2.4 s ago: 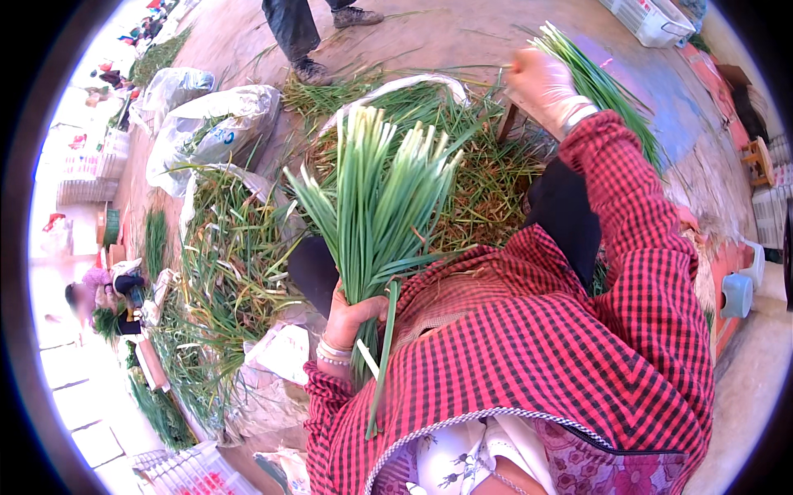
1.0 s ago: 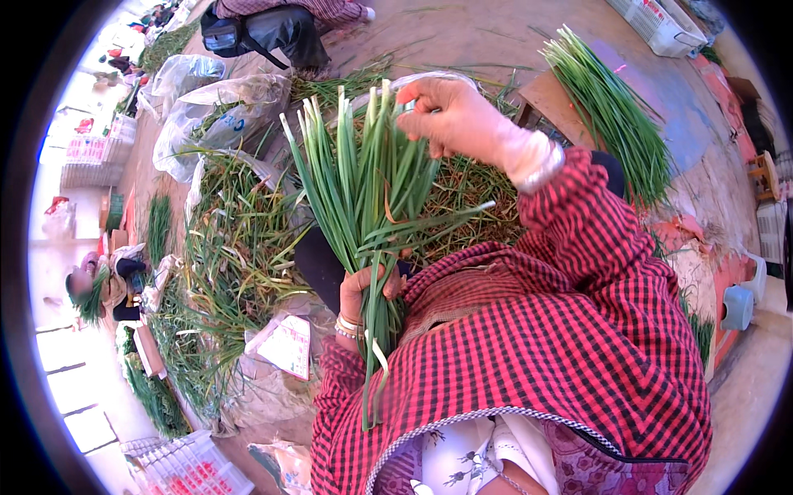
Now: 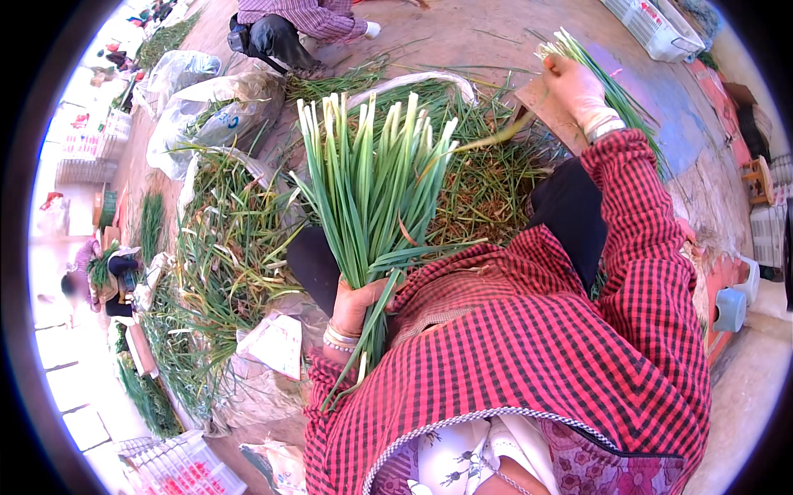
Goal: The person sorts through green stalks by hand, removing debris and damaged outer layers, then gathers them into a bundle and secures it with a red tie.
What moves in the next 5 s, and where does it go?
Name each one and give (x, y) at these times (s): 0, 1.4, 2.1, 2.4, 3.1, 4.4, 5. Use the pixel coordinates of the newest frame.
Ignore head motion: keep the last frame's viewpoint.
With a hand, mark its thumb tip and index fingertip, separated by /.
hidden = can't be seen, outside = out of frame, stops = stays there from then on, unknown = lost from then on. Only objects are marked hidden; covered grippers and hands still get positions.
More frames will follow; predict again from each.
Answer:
bunch of green stalks with white ends: (365, 210) (347, 213) (348, 189) (351, 191) (354, 194) (357, 197) (359, 188)
left hand: (388, 287)/(391, 271) (368, 282)/(372, 262) (378, 259)/(377, 242) (379, 258)/(378, 241) (386, 260)/(387, 246) (390, 260)/(387, 243) (390, 255)/(384, 239)
right hand: (536, 73)/(543, 63) (524, 104)/(524, 91) (387, 177)/(393, 142) (373, 198)/(378, 201) (409, 131)/(403, 128) (462, 77)/(446, 60) (447, 92)/(435, 90)

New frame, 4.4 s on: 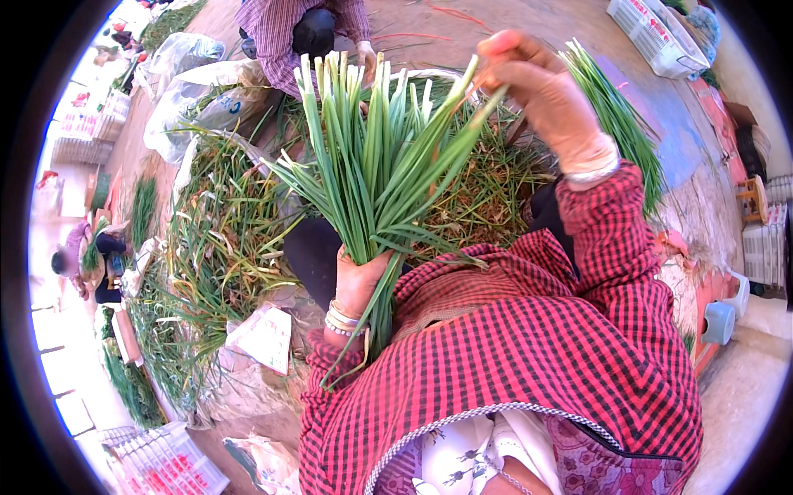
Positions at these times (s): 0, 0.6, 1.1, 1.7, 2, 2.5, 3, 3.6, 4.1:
bunch of green stalks with white ends: (367, 186) (369, 177) (370, 170) (372, 173) (363, 175) (369, 171) (375, 171) (384, 161) (495, 103)
left hand: (396, 253)/(394, 235) (396, 248)/(391, 232) (391, 246)/(390, 232) (393, 257)/(393, 230) (388, 253)/(390, 231) (396, 244)/(393, 218) (403, 244)/(401, 228) (417, 209)/(417, 193) (468, 195)/(475, 171)
right hand: (495, 75)/(479, 57) (478, 88)/(464, 84) (399, 227)/(402, 218) (414, 120)/(406, 106) (400, 188)/(399, 182) (455, 264)/(443, 255) (423, 90)/(426, 77) (455, 165)/(434, 182) (498, 124)/(469, 123)

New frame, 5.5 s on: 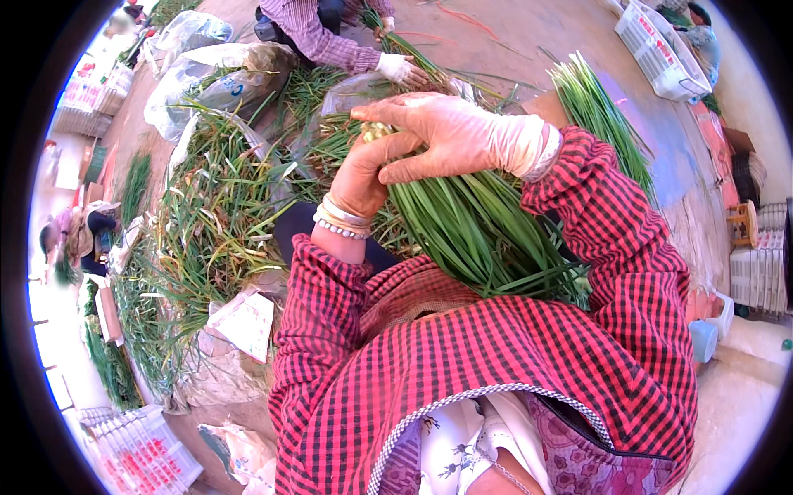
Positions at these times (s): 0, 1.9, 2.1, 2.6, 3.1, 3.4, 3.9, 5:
bunch of green stalks with white ends: (465, 223) (406, 218) (414, 220) (404, 208) (421, 214) (384, 196) (361, 171) (353, 182)
left hand: (403, 137)/(411, 120) (315, 134)/(327, 122) (314, 148)/(329, 136) (313, 135)/(320, 123) (344, 136)/(348, 122) (276, 150)/(280, 139) (254, 169)/(256, 154) (281, 148)/(275, 139)
right hand: (388, 175)/(366, 105) (409, 163)/(408, 130) (464, 148)/(450, 140) (491, 108)/(486, 91) (358, 150)/(363, 130) (390, 125)/(403, 124) (386, 165)/(393, 178) (376, 178)/(382, 172)

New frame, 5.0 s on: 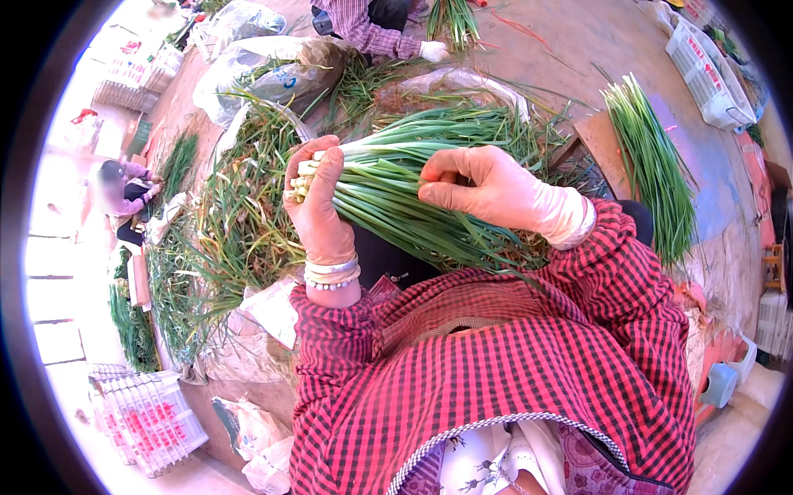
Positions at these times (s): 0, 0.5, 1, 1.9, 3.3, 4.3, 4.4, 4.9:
bunch of green stalks with white ends: (403, 192) (409, 196) (397, 174) (389, 160) (379, 174) (390, 192) (388, 197) (397, 205)
left hand: (332, 151)/(327, 140) (359, 142)/(348, 129) (292, 141)/(294, 131) (278, 173)/(289, 159) (255, 186)/(259, 174) (251, 217)/(254, 203) (247, 222)/(254, 207) (247, 227)/(264, 211)
right hand: (426, 191)/(432, 184) (410, 167)/(411, 150) (448, 190)/(448, 177) (414, 176)/(427, 166) (459, 218)/(458, 210) (512, 242)/(510, 223) (530, 229)/(523, 213) (500, 212)/(497, 183)

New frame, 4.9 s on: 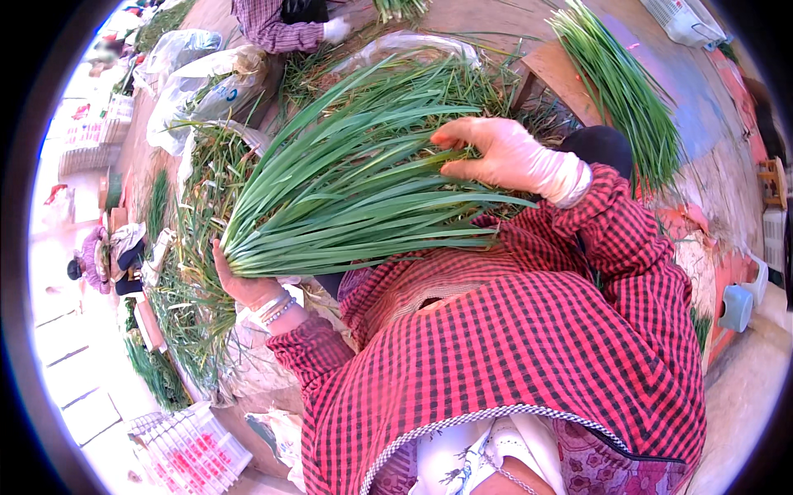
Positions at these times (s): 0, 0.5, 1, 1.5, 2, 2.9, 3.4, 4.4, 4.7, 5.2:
bunch of green stalks with white ends: (353, 186) (339, 188) (303, 215) (338, 193) (327, 194) (299, 199) (340, 191) (342, 183) (352, 190) (358, 201)
left hand: (215, 249)/(227, 229) (213, 244)/(222, 226) (222, 227)/(219, 221) (207, 250)/(215, 233) (204, 237)/(209, 222) (201, 205)/(201, 203) (272, 153)/(266, 146) (299, 142)/(295, 136) (295, 136)/(289, 130) (317, 137)/(311, 131)
right hand: (449, 168)/(441, 139) (417, 188)/(409, 171) (484, 178)/(479, 169) (455, 174)/(450, 159) (406, 196)/(406, 186) (485, 136)/(478, 111) (346, 186)/(353, 172) (357, 189)/(371, 189) (338, 184)/(356, 166) (339, 183)/(357, 176)

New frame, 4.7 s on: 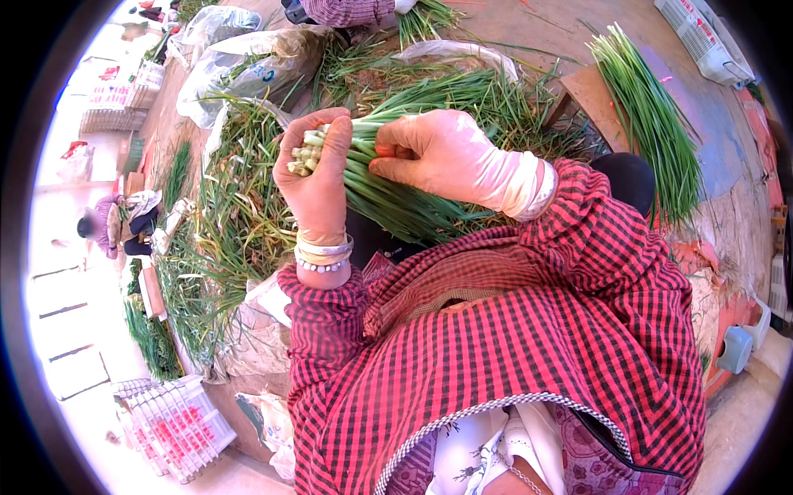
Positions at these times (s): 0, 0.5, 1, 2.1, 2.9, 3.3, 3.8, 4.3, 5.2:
bunch of green stalks with white ends: (390, 183) (395, 194) (408, 202) (343, 157) (355, 163) (358, 151) (370, 154) stops
left hand: (342, 122)/(335, 115) (363, 127)/(357, 120) (368, 137)/(372, 126) (237, 245)/(245, 231) (274, 242)/(285, 227) (290, 235)/(298, 219) (283, 240)/(295, 224) (285, 236)/(294, 220) (289, 240)/(300, 222)
right hand: (378, 175)/(396, 161) (380, 175)/(396, 171) (411, 146)/(409, 165) (485, 135)/(479, 132) (440, 251)/(447, 249) (528, 227)/(520, 212) (492, 151)/(490, 152) (404, 208)/(409, 199) (427, 233)/(426, 228)

